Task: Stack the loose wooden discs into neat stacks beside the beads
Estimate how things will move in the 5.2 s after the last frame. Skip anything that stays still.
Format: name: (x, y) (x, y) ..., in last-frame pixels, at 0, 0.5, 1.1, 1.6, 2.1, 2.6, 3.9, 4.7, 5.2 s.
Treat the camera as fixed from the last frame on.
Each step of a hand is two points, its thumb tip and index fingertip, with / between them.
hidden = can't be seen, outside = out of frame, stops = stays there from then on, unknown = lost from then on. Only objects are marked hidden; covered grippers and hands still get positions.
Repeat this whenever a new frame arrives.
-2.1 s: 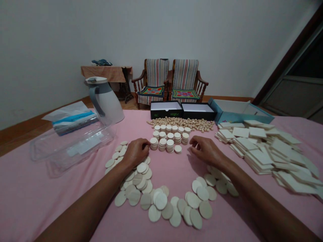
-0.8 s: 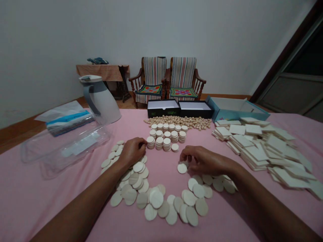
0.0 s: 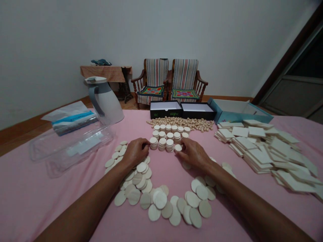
round wooden disc: (186, 165) (186, 165) (185, 162) (179, 145) (178, 145) (178, 145) hidden hidden hidden
round wooden disc: (196, 186) (196, 186) (196, 186) (196, 186) (196, 186) (195, 186) (180, 144) (178, 146) (178, 146)
right hand: (179, 151)/(180, 148) (182, 151)/(184, 149) (191, 165)/(186, 160) (179, 149)/(180, 146) (184, 148)/(184, 147) (205, 192)/(194, 182) (184, 148)/(179, 143) (178, 151)/(175, 144) (178, 151)/(174, 144)

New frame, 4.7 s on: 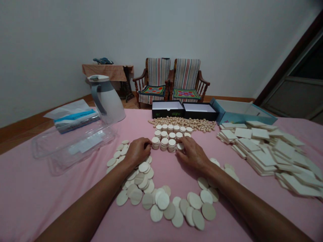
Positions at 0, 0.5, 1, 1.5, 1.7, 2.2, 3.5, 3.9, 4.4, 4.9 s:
round wooden disc: hidden hidden hidden (213, 161) (211, 161) (195, 155) (182, 145) (182, 145) (182, 145) hidden
round wooden disc: hidden hidden hidden hidden hidden hidden hidden (197, 155) (193, 143) (184, 143)
right hand: (180, 152)/(177, 144) (180, 151)/(176, 144) (186, 149)/(185, 144) (217, 163)/(213, 159) (216, 163)/(212, 160) (202, 152)/(198, 151) (182, 148)/(184, 144) (200, 157)/(199, 151) (194, 148)/(194, 144) (183, 145)/(184, 144)

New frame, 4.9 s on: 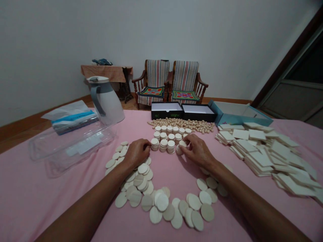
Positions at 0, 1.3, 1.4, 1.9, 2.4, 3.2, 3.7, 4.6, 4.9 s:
round wooden disc: hidden hidden hidden (203, 167) (200, 168) (196, 157) (194, 169) (188, 149) (188, 151)
right hand: (182, 146)/(183, 145) (194, 154)/(194, 156) (201, 160)/(200, 159) (207, 167)/(200, 164) (207, 176)/(199, 166) (198, 161)/(193, 159) (205, 171)/(196, 163) (186, 152)/(191, 151) (199, 166)/(198, 161)

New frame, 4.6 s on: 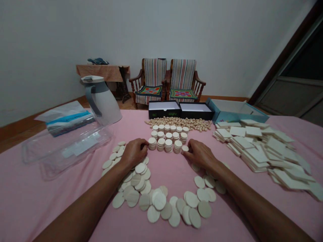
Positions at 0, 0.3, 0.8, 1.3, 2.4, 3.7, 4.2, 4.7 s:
round wooden disc: (196, 167) (196, 167) (193, 163) (185, 148) (185, 148) hidden hidden hidden
round wooden disc: (199, 182) (199, 182) (199, 182) (199, 182) (197, 175) (185, 147) stops
round wooden disc: hidden hidden hidden hidden hidden hidden (209, 169) (195, 159)
right hand: (184, 151)/(188, 149) (196, 164)/(195, 159) (198, 165)/(193, 159) (189, 151)/(186, 148) (201, 174)/(198, 171) (192, 153)/(191, 149) (216, 176)/(207, 167) (202, 163)/(193, 156)

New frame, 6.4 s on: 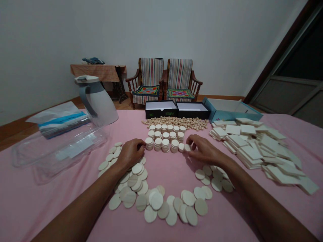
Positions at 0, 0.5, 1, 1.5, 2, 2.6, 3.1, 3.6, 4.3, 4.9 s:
round wooden disc: (200, 174) (200, 174) (199, 174) (184, 143) (182, 144) (182, 144) (182, 144) (182, 144) hidden hidden
round wooden disc: (207, 170) (207, 170) (207, 170) (207, 170) (207, 170) (207, 172) (196, 158) (191, 144) (182, 143) (182, 143)
round wooden disc: (206, 180) (206, 180) (206, 180) (206, 180) (206, 180) (206, 180) (206, 180) (206, 180) (206, 180) (202, 174)
right hand: (189, 152)/(189, 148) (184, 148)/(182, 144) (209, 180)/(198, 171) (186, 147)/(185, 143) (190, 147)/(184, 140) (212, 173)/(206, 170) (198, 164)/(196, 156) (193, 149)/(190, 144) (196, 151)/(193, 149) (205, 175)/(202, 173)

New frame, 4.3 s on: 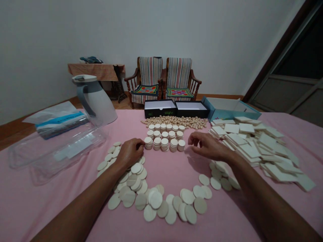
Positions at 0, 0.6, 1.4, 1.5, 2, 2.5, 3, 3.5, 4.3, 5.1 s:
round wooden disc: (204, 179) (201, 173) (193, 148) (194, 147) (193, 153) (185, 140) (182, 142) stops
left hand: (142, 147)/(145, 145) (142, 147)/(145, 145) (141, 147)/(145, 146) (141, 147)/(145, 145) (141, 147)/(145, 145) (141, 147)/(145, 145) (141, 147)/(145, 146) (141, 147)/(145, 146) (137, 134)/(141, 131) outside/(174, 201)
right hand: (195, 150)/(192, 148) (204, 174)/(201, 172) (197, 146)/(193, 147) (197, 146)/(193, 147) (198, 158)/(192, 152) (189, 144)/(185, 139) (189, 141)/(186, 138) (190, 142)/(189, 144) (189, 143)/(188, 144) (194, 221)/(184, 195)

